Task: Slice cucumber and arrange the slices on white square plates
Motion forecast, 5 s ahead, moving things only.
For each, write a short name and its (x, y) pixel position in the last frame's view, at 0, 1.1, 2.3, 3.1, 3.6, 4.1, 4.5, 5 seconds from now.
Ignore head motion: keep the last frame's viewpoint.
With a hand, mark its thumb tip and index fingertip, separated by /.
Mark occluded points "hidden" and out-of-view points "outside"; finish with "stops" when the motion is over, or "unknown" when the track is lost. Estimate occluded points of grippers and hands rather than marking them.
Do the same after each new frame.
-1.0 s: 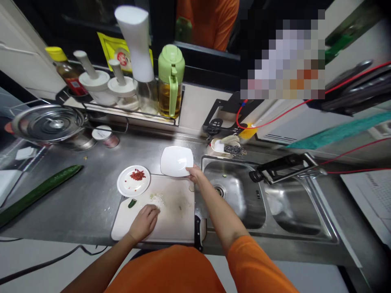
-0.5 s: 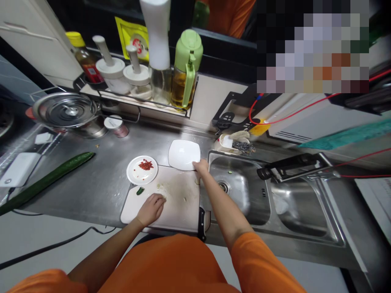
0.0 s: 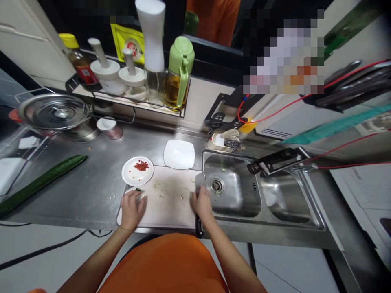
black-handled kitchen knife: (200, 197) (177, 195) (178, 199) (178, 199) (177, 198) (175, 196) (175, 195) (179, 200)
short cucumber end piece: (139, 193) (168, 192) stops
left hand: (145, 198)/(142, 192) (168, 196)/(170, 192) stops
right hand: (195, 191)/(197, 186) (184, 212)/(182, 205) (191, 213)/(184, 208) (192, 213)/(185, 208) (191, 211)/(184, 208) (187, 206)/(181, 205) (188, 207)/(182, 205) (194, 213)/(186, 209)

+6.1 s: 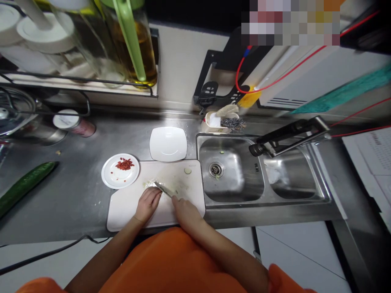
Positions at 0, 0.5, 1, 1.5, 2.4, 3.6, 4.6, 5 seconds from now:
black-handled kitchen knife: (167, 191) (171, 193) (172, 196) (169, 194) (173, 191) (169, 194) (172, 197) (172, 196)
right hand: (180, 204)/(175, 203) (187, 207)/(180, 205) (188, 211)/(181, 208) (184, 208)/(178, 206) (189, 205)/(182, 201) (182, 205)/(178, 204) (188, 211)/(182, 209) (187, 211)/(181, 209)

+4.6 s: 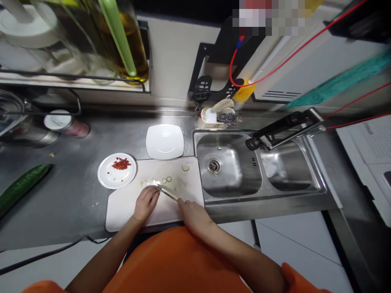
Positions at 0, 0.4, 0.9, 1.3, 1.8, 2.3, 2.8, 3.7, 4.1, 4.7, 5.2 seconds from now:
black-handled kitchen knife: (171, 195) (170, 193) (166, 191) (169, 188) (170, 195) (170, 195) (164, 189) (170, 195) (170, 195) (165, 191) (168, 189)
right hand: (187, 208)/(181, 205) (186, 207)/(180, 205) (179, 201)/(175, 201) (183, 201)/(177, 199) (187, 207)/(181, 206) (185, 207)/(179, 205) (177, 200)/(173, 198) (186, 207)/(180, 206) (185, 206)/(180, 206) (180, 202)/(175, 201) (183, 202)/(177, 201)

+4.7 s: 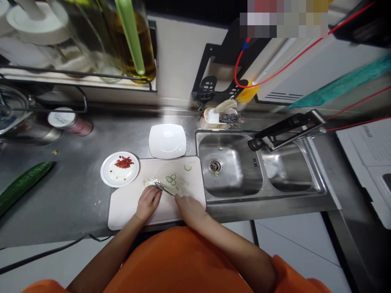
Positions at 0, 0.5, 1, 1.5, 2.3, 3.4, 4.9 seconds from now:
black-handled kitchen knife: (168, 190) (171, 188) (173, 196) (172, 195) (167, 190) (191, 192) (184, 199)
short cucumber end piece: (159, 190) (160, 189) (160, 189) (159, 189) (159, 190) (115, 192) (115, 192)
thin cucumber slice: hidden hidden hidden hidden hidden (179, 190) (162, 182)
left hand: (160, 193)/(162, 190) (160, 193)/(163, 189) (159, 193)/(162, 192) (159, 193)/(162, 191) (159, 194)/(162, 191) (180, 193)/(175, 190) (161, 182)/(162, 180)
right hand: (183, 201)/(178, 201) (185, 201)/(180, 200) (189, 208)/(183, 207) (188, 208)/(182, 207) (181, 201)/(176, 200) (194, 197)/(189, 191) (198, 209)/(193, 206)

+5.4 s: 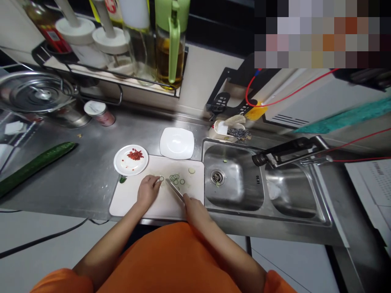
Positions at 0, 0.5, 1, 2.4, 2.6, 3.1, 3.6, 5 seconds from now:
thin cucumber slice: (161, 179) (161, 179) (161, 179) (149, 175) stops
thin cucumber slice: hidden hidden hidden hidden hidden (174, 177) (164, 180) (162, 182)
left hand: (160, 180)/(160, 177) (160, 180)/(161, 177) (160, 180)/(160, 177) (146, 177)/(147, 177) (156, 176)/(157, 174) (176, 176)/(175, 178) (163, 180)/(163, 180) (161, 182)/(162, 180)
right hand: (189, 206)/(184, 199) (184, 203)/(178, 196) (183, 203)/(177, 197) (194, 212)/(187, 206) (194, 211)/(187, 206) (194, 210)/(188, 206) (195, 208)/(189, 204) (185, 206)/(180, 201)

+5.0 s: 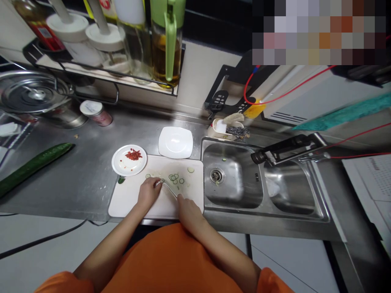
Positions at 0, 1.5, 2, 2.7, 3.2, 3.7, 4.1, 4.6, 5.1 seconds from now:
black-handled kitchen knife: (172, 190) (180, 195) (181, 197) (179, 195) (177, 192) (178, 191) (179, 192) (177, 193) (176, 194)
thin cucumber slice: (161, 181) (148, 176) stops
thin cucumber slice: hidden hidden (173, 178) (164, 181) stops
left hand: (160, 182)/(161, 180) (145, 177)/(145, 175) (172, 178)/(174, 176) (163, 180)/(163, 181) stops
right hand: (185, 205)/(179, 200) (195, 212)/(188, 206) (194, 212)/(188, 205) (195, 212)/(188, 205) (190, 208)/(184, 202) (192, 205)/(185, 200) (192, 206)/(186, 200) (190, 206)/(184, 202) (189, 206)/(183, 202)

